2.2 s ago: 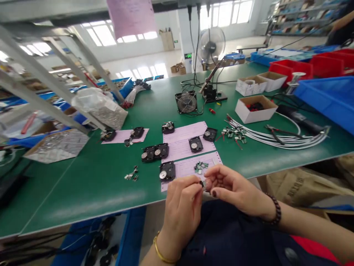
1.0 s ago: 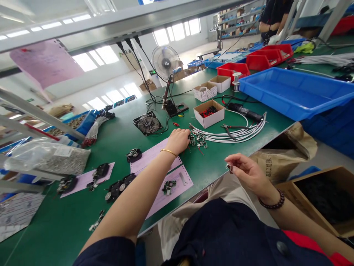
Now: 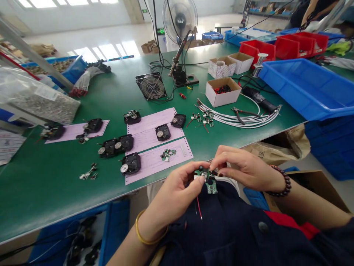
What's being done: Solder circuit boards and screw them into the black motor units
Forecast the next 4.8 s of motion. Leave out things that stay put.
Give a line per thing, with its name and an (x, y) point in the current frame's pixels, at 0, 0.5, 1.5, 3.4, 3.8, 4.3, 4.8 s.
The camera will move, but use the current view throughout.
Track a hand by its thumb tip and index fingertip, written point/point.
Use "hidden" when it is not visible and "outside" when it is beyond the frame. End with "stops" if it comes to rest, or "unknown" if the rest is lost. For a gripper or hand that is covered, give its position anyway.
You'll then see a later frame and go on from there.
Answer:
green circuit board with red lead: (207, 180) (204, 179) (154, 213) (160, 180) (162, 185) (162, 184) (163, 190)
left hand: (206, 178)/(213, 167) (208, 173)/(212, 165) (155, 206)/(166, 191) (160, 187)/(159, 168) (167, 189)/(165, 167) (167, 189)/(166, 167) (170, 187)/(172, 176)
right hand: (217, 172)/(211, 173) (216, 174)/(208, 173) (130, 170)/(123, 166) (167, 193)/(171, 184) (171, 192)/(171, 187) (170, 185)/(169, 182) (178, 187)/(170, 185)

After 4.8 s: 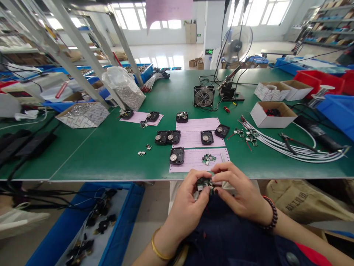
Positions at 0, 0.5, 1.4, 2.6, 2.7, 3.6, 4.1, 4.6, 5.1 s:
green circuit board with red lead: (205, 186) (220, 168) (203, 138) (205, 138) stops
green circuit board with red lead: hidden hidden hidden hidden hidden (186, 165) (153, 193) (160, 189) (175, 184)
small metal connector piece: hidden hidden hidden hidden hidden hidden (152, 152) (164, 150) (177, 174)
left hand: (209, 187)/(212, 178) (216, 174)/(214, 156) (201, 147)/(202, 125) (199, 145)/(202, 137) (199, 144)/(201, 136) (190, 169)/(187, 153) (152, 195)/(152, 183) (160, 189)/(161, 178) (176, 184)/(178, 174)
right hand: (218, 190)/(212, 184) (225, 167)/(221, 164) (207, 136)/(204, 134) (212, 148)/(207, 141) (222, 137)/(219, 132) (191, 170)/(184, 158) (154, 150)/(153, 150) (164, 152)/(164, 154) (177, 173)/(179, 175)

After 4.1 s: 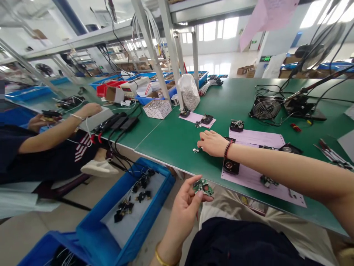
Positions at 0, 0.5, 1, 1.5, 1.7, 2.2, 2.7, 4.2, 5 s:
green circuit board with red lead: (203, 188) (210, 187) (227, 189) (233, 190) (233, 190) (222, 186) (214, 183) (202, 180) (202, 179)
small metal connector piece: (199, 149) (214, 151) (231, 179) (232, 184) (232, 184) hidden hidden hidden hidden
small metal connector piece: hidden (202, 144) (202, 144) (202, 144) (202, 144) (202, 144) (202, 144) (201, 148) (209, 163)
left hand: (205, 190)/(201, 178) (213, 187)/(210, 177) (231, 189)/(229, 179) (238, 190)/(233, 179) (237, 189)/(233, 180) (222, 185)/(220, 176) (213, 181)/(212, 172) (204, 179)/(201, 170) (202, 178)/(200, 169)
right hand: (202, 148)/(200, 147) (214, 153)/(212, 155) (231, 178)/(232, 181) (231, 183)/(233, 183) (229, 183)/(232, 184) (232, 192)/(219, 178) (224, 189)/(210, 175) (204, 149)/(199, 144) (201, 145)/(201, 144)

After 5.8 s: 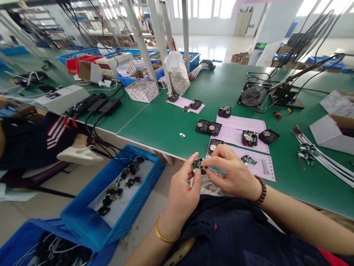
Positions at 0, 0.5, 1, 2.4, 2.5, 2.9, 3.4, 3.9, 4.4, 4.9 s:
green circuit board with red lead: (199, 166) (202, 165) (210, 164) (220, 166) (223, 164) (254, 157) (283, 142) (265, 132) (265, 133) (270, 134)
left hand: (200, 171)/(199, 154) (206, 169)/(201, 155) (206, 167)/(206, 154) (215, 168)/(212, 158) (216, 169)/(213, 158) (241, 162)/(237, 151) (253, 143)/(257, 129) (247, 141)/(266, 121) (248, 144)/(254, 133) (252, 145)/(264, 126)
right hand: (207, 168)/(201, 166) (210, 168)/(203, 165) (216, 169)/(211, 167) (223, 171)/(215, 163) (223, 173)/(218, 161) (245, 161)/(244, 159) (274, 147)/(270, 142) (264, 134)/(262, 132) (262, 136)/(260, 132) (299, 151)/(292, 141)

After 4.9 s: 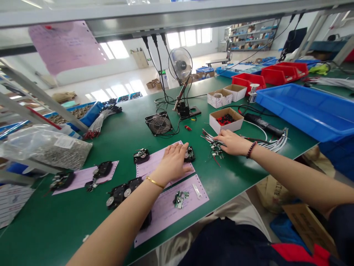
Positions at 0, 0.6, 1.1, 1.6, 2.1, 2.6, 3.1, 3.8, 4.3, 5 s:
green circuit board with red lead: (217, 143) (205, 140) (164, 247) outside outside outside (145, 265) outside stops
small metal connector piece: hidden (86, 247) (86, 247) (105, 235) outside outside outside outside outside outside
left hand: (190, 167)/(187, 145) (187, 204)/(172, 172) (163, 253)/(165, 227) outside/(167, 246) outside/(136, 256) outside/(137, 259) outside/(141, 244) stops
right hand: (221, 146)/(213, 140) (206, 147)/(205, 139) (137, 208)/(129, 208) (123, 219)/(125, 222) (96, 250)/(122, 225) unknown

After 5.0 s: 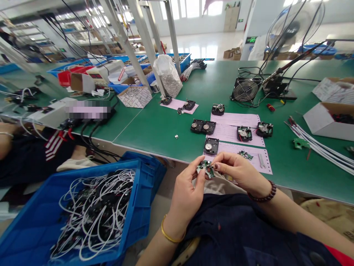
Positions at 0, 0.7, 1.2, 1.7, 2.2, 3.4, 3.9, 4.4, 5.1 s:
green circuit board with red lead: (206, 169) (207, 171) (179, 170) (177, 172) (183, 169) (210, 171) (213, 173) (214, 174) (217, 177)
small metal connector piece: (176, 137) (176, 137) (176, 137) (177, 138) (182, 135) hidden hidden hidden (222, 179)
left hand: (204, 171)/(205, 157) (204, 174)/(206, 160) (176, 170)/(176, 160) (175, 172)/(176, 162) (181, 170)/(181, 160) (209, 172)/(209, 159) (212, 174)/(212, 160) (212, 177)/(213, 162) (214, 181)/(215, 164)
right hand: (213, 166)/(214, 169) (210, 167)/(216, 169) (185, 142)/(177, 138) (181, 138)/(178, 139) (185, 134)/(183, 137) unknown

